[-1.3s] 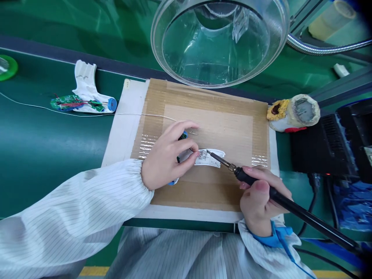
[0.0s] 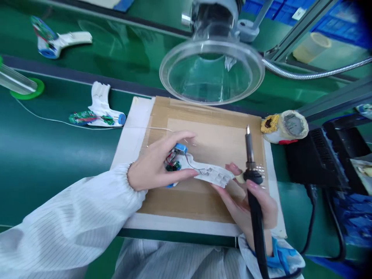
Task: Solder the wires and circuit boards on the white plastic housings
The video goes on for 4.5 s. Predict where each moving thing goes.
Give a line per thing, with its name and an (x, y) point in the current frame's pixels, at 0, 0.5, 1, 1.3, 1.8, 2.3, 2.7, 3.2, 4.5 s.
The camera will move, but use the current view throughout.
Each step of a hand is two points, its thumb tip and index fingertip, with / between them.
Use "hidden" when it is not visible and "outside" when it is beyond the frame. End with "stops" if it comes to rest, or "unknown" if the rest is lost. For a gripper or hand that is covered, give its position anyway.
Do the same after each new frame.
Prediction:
black soldering iron: (253, 190) (248, 184) (242, 177) (256, 186) (242, 192) (268, 193) (258, 203) (256, 208) (240, 183)
white plastic housing with circuit board: (195, 168) (109, 20) stops
white plastic housing with circuit board: (59, 42) outside (42, 59) (190, 181) (191, 176) (193, 170) (193, 172) (193, 172) (189, 170)
thin solder wire: (99, 129) (99, 129) (99, 129) (99, 129) (99, 129) (97, 136) (107, 137) (107, 138) (98, 137)
left hand: (196, 171)/(197, 154) (79, 50)/(80, 42) (41, 97)/(56, 98) (171, 201)/(176, 200) (187, 142)/(194, 139) (196, 167)/(197, 170) (194, 162)/(197, 167) (195, 161)/(197, 165) (203, 140)/(200, 147)

